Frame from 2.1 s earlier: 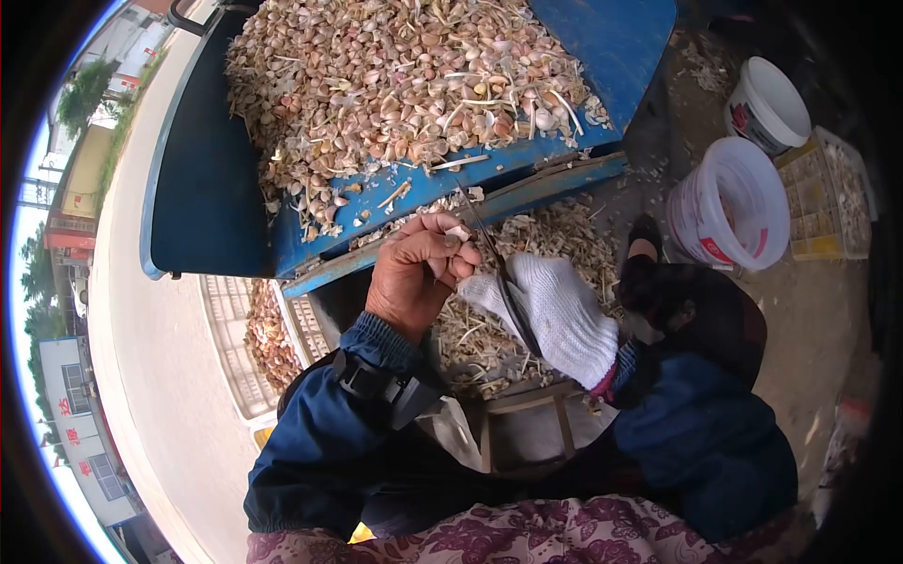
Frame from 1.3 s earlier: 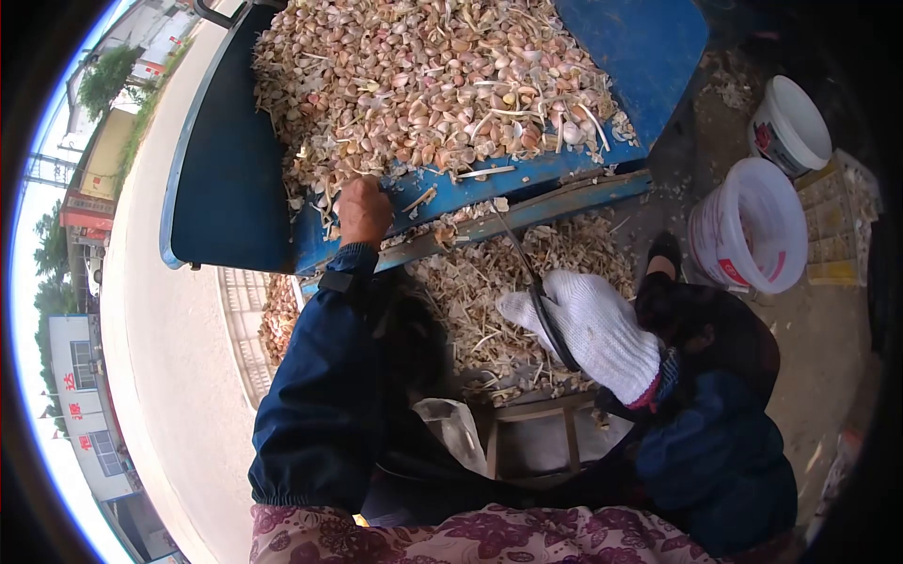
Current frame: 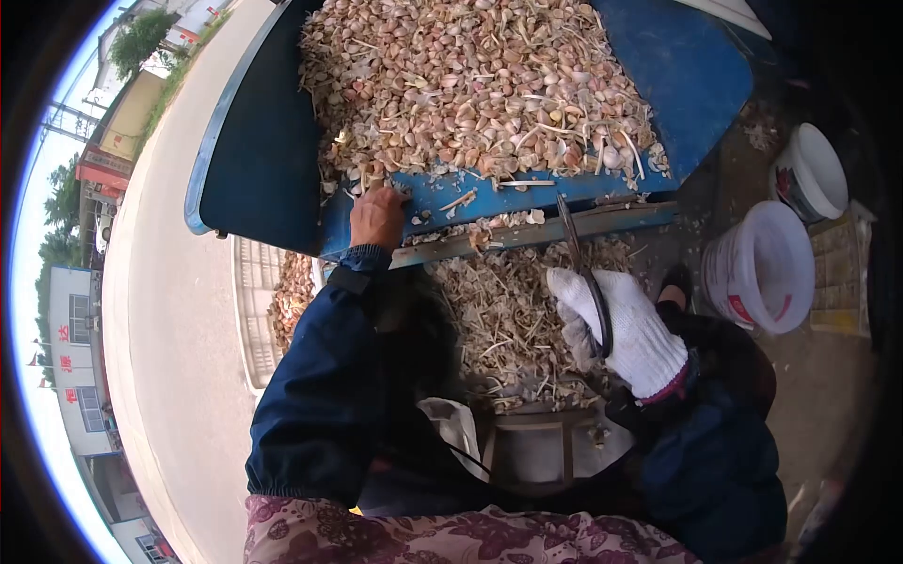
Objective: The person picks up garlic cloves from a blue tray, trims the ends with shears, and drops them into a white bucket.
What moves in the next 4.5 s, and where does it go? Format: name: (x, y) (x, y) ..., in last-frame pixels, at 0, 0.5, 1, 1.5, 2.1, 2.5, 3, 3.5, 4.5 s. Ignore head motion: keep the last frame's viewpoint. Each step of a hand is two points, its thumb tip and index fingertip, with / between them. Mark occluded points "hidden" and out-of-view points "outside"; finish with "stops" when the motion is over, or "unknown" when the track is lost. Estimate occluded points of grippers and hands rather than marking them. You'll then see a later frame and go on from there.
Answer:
dark metal shears: (586, 275) (547, 293) (551, 291) (564, 294) (585, 278) (560, 298) (544, 298) (554, 286) (541, 282)
small garlic clove: hidden (436, 216) (496, 232) (519, 261) hidden hidden hidden hidden hidden
small garlic clove: hidden hidden hidden hidden hidden (432, 218) (485, 242) hidden hidden
left hand: (395, 200)/(399, 200) (428, 213)/(436, 204) (500, 239)/(501, 225) (518, 270)/(515, 257) (409, 191)/(394, 196) (434, 203)/(433, 212) (484, 253)/(483, 241) (341, 234)/(348, 231) (372, 221)/(364, 220)
right hand: (556, 275)/(576, 315) (513, 310)/(561, 317) (524, 335)/(582, 320) (535, 308)/(558, 341) (560, 276)/(578, 322) (533, 322)/(576, 333) (522, 342)/(579, 319) (527, 308)/(539, 331) (515, 304)/(565, 328)

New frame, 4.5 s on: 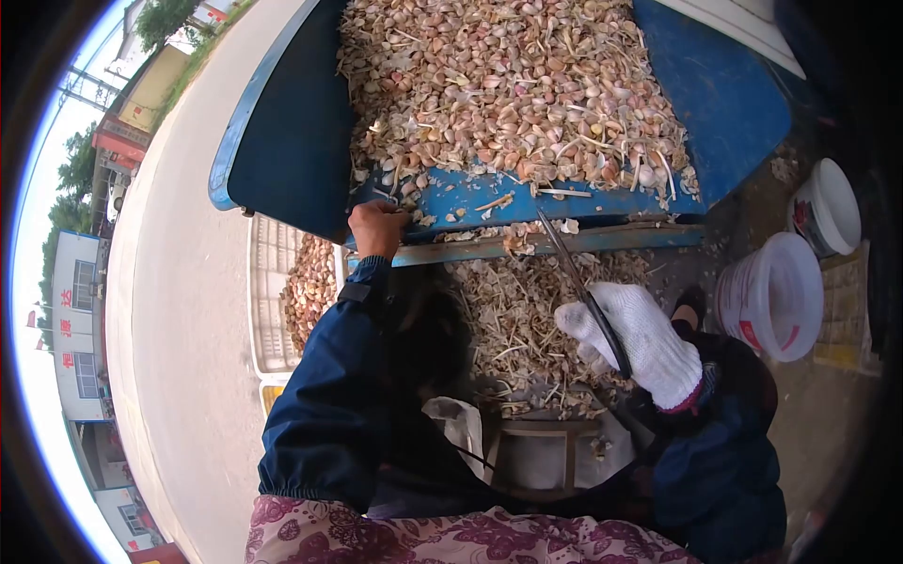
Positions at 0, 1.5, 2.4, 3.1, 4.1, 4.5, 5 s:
dark metal shears: (583, 292) (590, 297) (597, 295) (577, 287) (592, 295) (601, 291) (601, 281)
left hand: (404, 214)/(395, 212) (397, 196)/(400, 196) (415, 179)/(411, 173) (461, 207)/(465, 199) (411, 189)/(415, 188) (434, 181)/(424, 180) (378, 210)/(378, 207)
right hand: (559, 312)/(598, 339) (563, 319)/(585, 331) (564, 320)/(605, 331) (550, 327)/(604, 314) (561, 312)/(614, 318) (571, 313)/(621, 316) (573, 307)/(614, 309)

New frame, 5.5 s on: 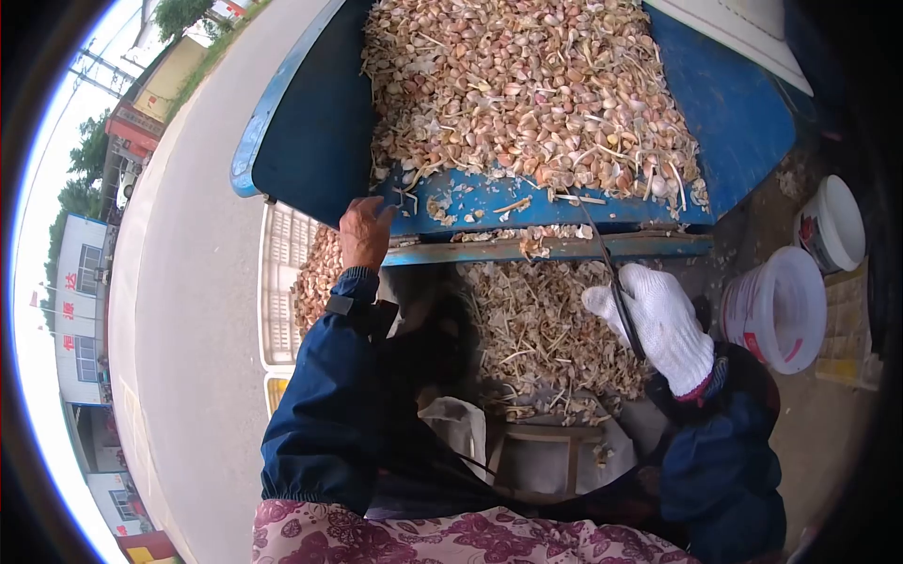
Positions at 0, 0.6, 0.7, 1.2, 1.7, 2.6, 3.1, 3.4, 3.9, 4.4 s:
dark metal shears: (615, 282) (627, 292) (625, 287) (628, 289) (616, 284) (568, 301) (588, 292) (592, 287) (624, 254) (578, 302)
garlic clove with papery husk and stem: hidden hidden hidden (460, 198) (466, 191) (538, 230) (518, 237) (535, 244) (555, 270) (536, 287)
left hand: (399, 208)/(379, 200) (469, 182)/(442, 158) (466, 179)/(429, 154) (441, 207)/(442, 190) (460, 182)/(463, 185) (531, 239)/(541, 247) (506, 224)/(516, 213) (522, 232)/(530, 220) (537, 254)/(546, 252) (536, 283)/(541, 273)
right hand: (583, 302)/(614, 300) (594, 308)/(636, 317) (592, 302)/(634, 314) (606, 304)/(634, 314) (586, 302)/(627, 310) (556, 315)/(565, 346) (573, 288)/(570, 327) (565, 304)/(593, 312) (591, 266)/(593, 282) (568, 325)/(595, 325)

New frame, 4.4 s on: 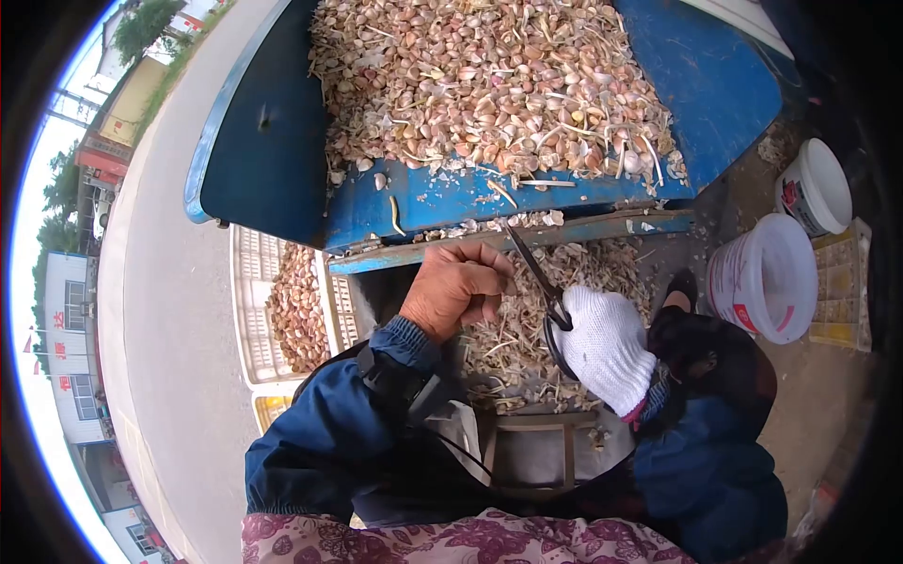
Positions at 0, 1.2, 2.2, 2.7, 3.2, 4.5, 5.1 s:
dark metal shears: (552, 298) (541, 304) (542, 293) (549, 313) (548, 329) (565, 319) (555, 296)
garlic clove with papery husk and stem: (504, 286) (488, 247) (492, 247) (509, 269) hidden hidden hidden
slender brownish garlic clove: hidden hidden hidden hidden hidden (428, 173) (471, 239)
left hand: (502, 283)/(508, 271) (476, 251)/(479, 238) (483, 257)/(495, 238) (504, 265)/(513, 258) (390, 165)/(392, 160) (428, 182)/(427, 175) (489, 264)/(487, 181)
right hand: (543, 323)/(573, 320) (522, 357)/(575, 327) (517, 351)/(576, 312) (516, 332)/(561, 328) (523, 351)/(565, 357) (536, 352)/(584, 350) (536, 346)/(590, 316)

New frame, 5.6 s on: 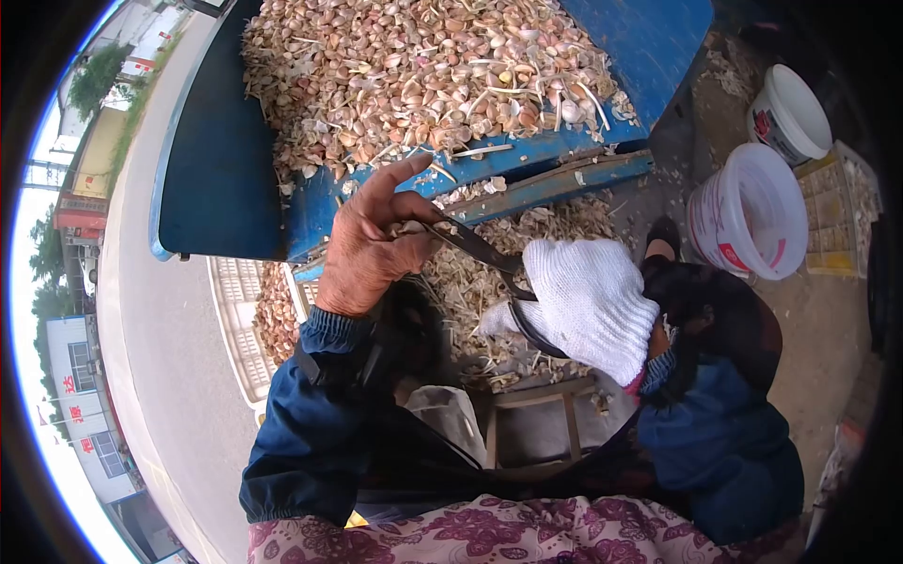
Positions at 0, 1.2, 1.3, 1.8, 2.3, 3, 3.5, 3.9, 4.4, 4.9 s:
dark metal shears: (505, 268) (533, 265) (533, 270) (537, 268) (499, 259) (514, 279) (523, 285) (478, 254) (511, 257) (510, 285)
garlic clove with dry tip: hidden hidden hidden (358, 146) (405, 211) (421, 237) (429, 263) (454, 316) hidden hidden
cream garlic clove: hidden hidden hidden hidden (387, 253) (401, 275) (400, 298) (415, 336) hidden hidden
left hand: (435, 250)/(423, 164) (344, 157)/(350, 155) (360, 150)/(362, 151) (373, 152)/(365, 154) (411, 226)/(410, 204) (436, 257)/(416, 242) (437, 284)/(429, 257) (460, 336)/(462, 309) (260, 299)/(241, 298) (347, 169)/(344, 163)
right hand: (490, 323)/(552, 282) (499, 282)/(547, 317) (496, 288)/(549, 323) (498, 306)/(550, 307) (491, 314)/(548, 270) (504, 324)/(553, 293) (492, 295)/(515, 321) (453, 297)/(477, 283) (501, 290)/(541, 274) (503, 317)/(544, 296)

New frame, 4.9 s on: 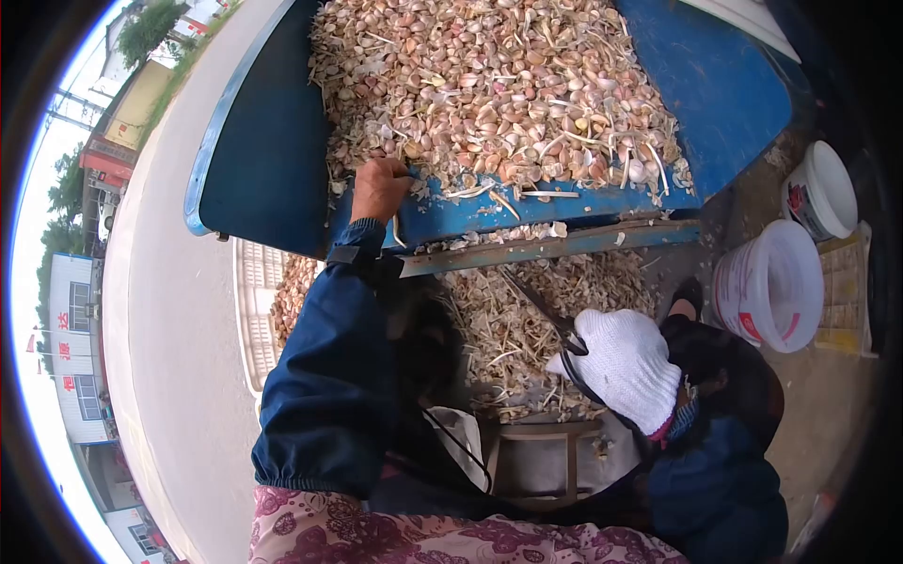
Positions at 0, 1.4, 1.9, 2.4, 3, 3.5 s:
dark metal shears: (564, 333) (578, 321) (564, 327) (569, 334) (577, 322) (578, 321)
left hand: (408, 182)/(405, 174) (451, 248)/(458, 209) (379, 166)/(391, 153) (405, 184)/(408, 176) (381, 187)/(383, 187) (404, 191)/(397, 187)
right hand: (553, 363)/(593, 348) (541, 344)/(587, 361) (533, 356)/(587, 351) (539, 363)/(591, 355) (547, 354)/(598, 348) (547, 352)/(603, 346)

